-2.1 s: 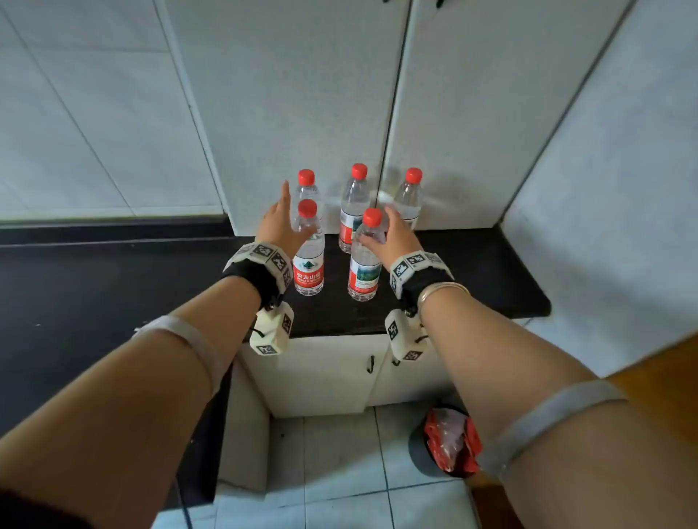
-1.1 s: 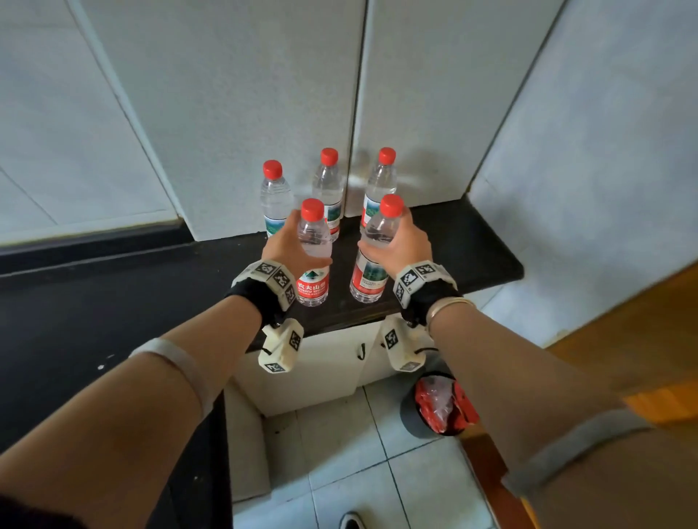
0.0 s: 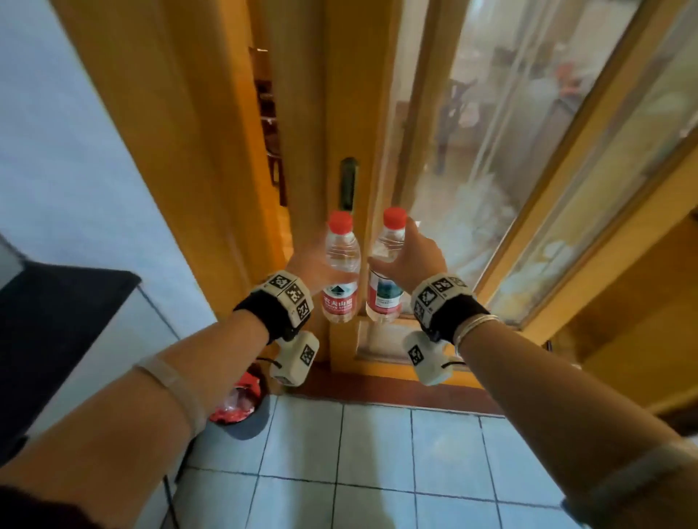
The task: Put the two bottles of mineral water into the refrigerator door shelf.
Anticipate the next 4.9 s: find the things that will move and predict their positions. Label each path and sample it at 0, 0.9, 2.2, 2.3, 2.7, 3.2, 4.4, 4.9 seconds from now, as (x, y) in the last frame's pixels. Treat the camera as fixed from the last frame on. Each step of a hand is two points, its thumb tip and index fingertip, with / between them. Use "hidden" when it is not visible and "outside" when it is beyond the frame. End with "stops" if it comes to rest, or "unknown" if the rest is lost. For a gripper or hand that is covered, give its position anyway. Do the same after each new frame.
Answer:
red-capped water bottle: (340, 268) outside outside outside outside outside outside outside
red-capped water bottle: (387, 267) outside outside outside outside outside outside outside
left hand: (359, 279)/(346, 242) outside outside outside outside outside outside outside
right hand: (366, 260)/(394, 225) outside outside outside outside outside outside outside

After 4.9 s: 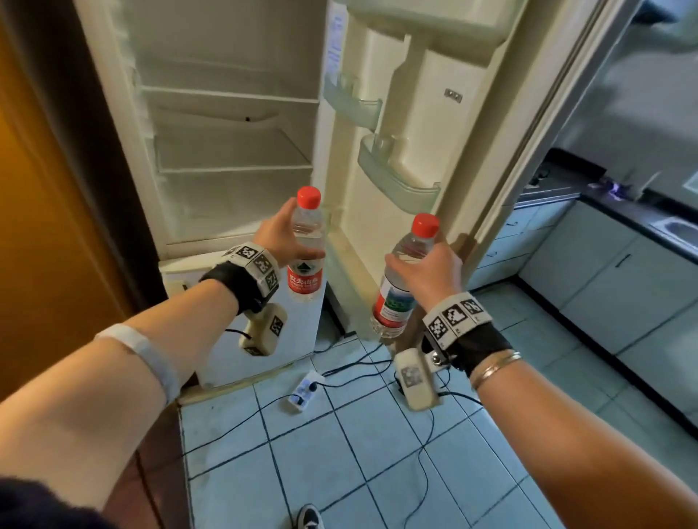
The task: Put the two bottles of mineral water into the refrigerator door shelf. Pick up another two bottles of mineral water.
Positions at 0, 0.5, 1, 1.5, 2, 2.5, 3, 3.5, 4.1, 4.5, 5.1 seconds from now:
red-capped water bottle: (306, 244) (342, 208) (351, 183) (345, 198) (349, 200) (348, 199) (348, 199) (348, 199) hidden hidden hidden
red-capped water bottle: (405, 278) (395, 235) (391, 207) (384, 205) (384, 215) (385, 211) (385, 214) (385, 214) hidden hidden hidden
left hand: (328, 253)/(309, 209) (358, 216)/(345, 178) (362, 187)/(346, 161) (356, 204)/(341, 188) (356, 201)/(340, 184) (339, 205)/(325, 187) (284, 185)/(275, 167) (130, 200)/(113, 181) outside unknown
right hand: (386, 253)/(404, 248) (383, 215)/(399, 211) (377, 195)/(392, 191) (373, 190)/(387, 191) (370, 201)/(388, 199) (381, 198)/(396, 193) (326, 179)/(331, 174) (191, 193)/(191, 188) outside outside unknown

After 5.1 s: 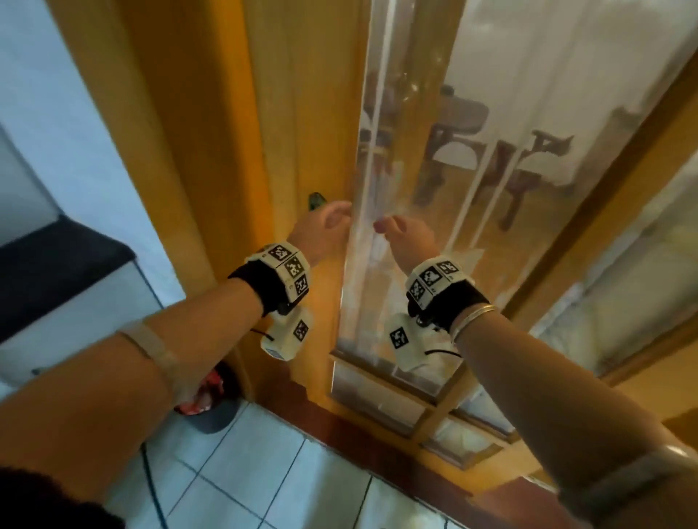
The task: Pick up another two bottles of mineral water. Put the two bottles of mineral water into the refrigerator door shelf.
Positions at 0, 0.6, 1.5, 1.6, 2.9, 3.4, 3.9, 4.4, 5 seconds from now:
red-capped water bottle: hidden outside outside outside outside outside outside (38, 243) (326, 284)
red-capped water bottle: hidden outside outside outside outside outside outside (95, 242) (381, 307)
left hand: (352, 217)/(352, 206) (148, 188)/(150, 179) outside outside outside outside outside (31, 241)/(32, 217) (331, 297)/(346, 266)
right hand: (384, 216)/(374, 228) (189, 179)/(186, 193) outside outside outside outside outside (42, 230)/(91, 204) (352, 286)/(404, 275)

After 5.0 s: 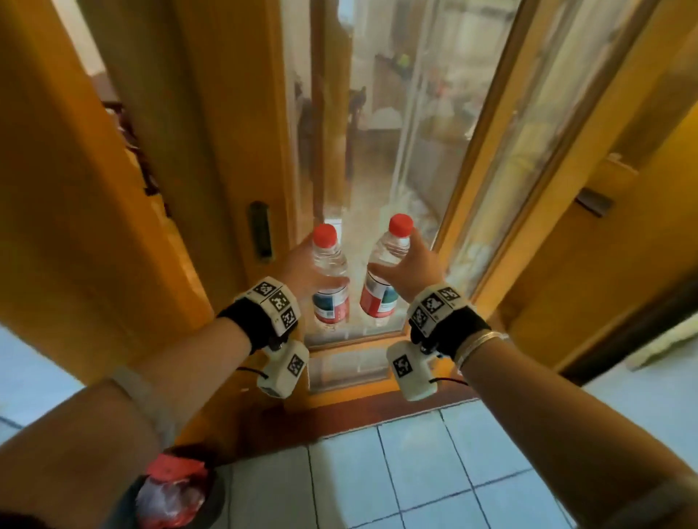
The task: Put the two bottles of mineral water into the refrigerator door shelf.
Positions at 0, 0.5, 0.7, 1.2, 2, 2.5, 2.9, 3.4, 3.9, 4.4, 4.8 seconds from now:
red-capped water bottle: (329, 278) (498, 253) (555, 251) outside outside outside outside outside outside outside outside
red-capped water bottle: (387, 270) (552, 280) (615, 288) outside outside outside outside outside outside outside outside
left hand: (351, 284)/(338, 253) (516, 266)/(518, 238) (576, 266)/(581, 240) outside outside outside outside outside outside outside outside
right hand: (369, 263)/(399, 233) (541, 261)/(579, 247) (600, 263)/(655, 256) outside outside outside outside outside outside outside outside

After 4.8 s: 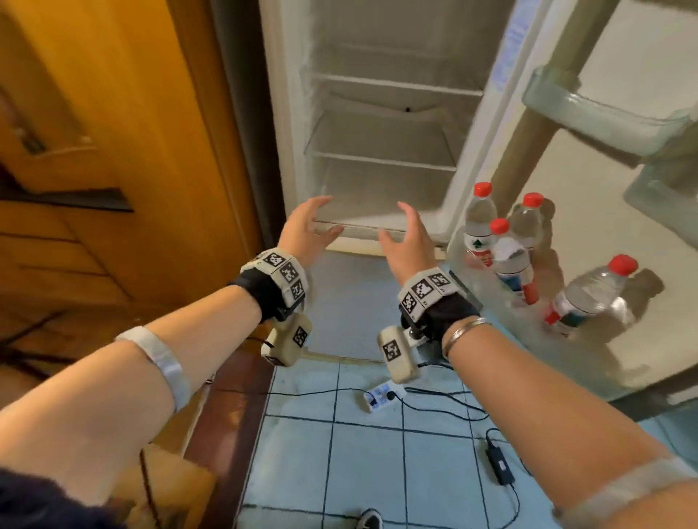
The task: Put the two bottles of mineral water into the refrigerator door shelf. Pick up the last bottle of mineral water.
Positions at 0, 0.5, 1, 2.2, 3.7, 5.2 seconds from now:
left hand: (341, 224)/(330, 196) (92, 294)/(57, 266) unknown
right hand: (382, 230)/(396, 204) (133, 270)/(138, 238) outside unknown

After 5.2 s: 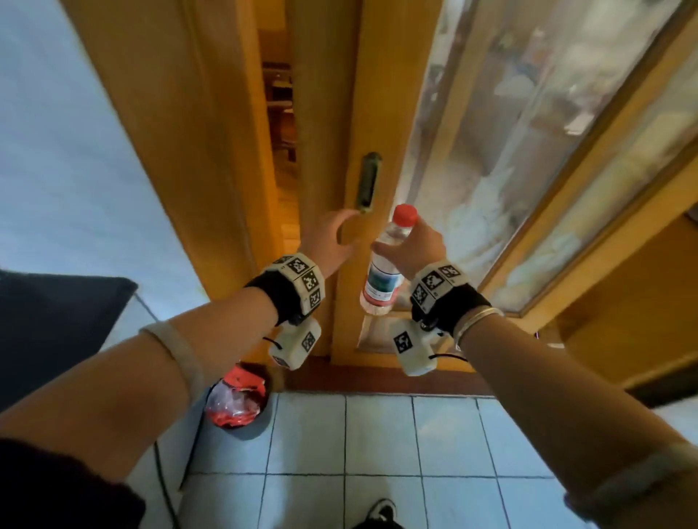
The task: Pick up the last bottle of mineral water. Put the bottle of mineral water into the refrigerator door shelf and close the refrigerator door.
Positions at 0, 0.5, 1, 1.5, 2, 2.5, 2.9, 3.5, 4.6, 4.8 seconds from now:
red-capped water bottle: (388, 262) (650, 306) outside outside outside outside outside outside outside outside
left hand: (362, 239)/(358, 210) (613, 271)/(620, 246) outside outside outside unknown
right hand: (370, 240)/(399, 222) (633, 277)/(664, 276) outside outside unknown

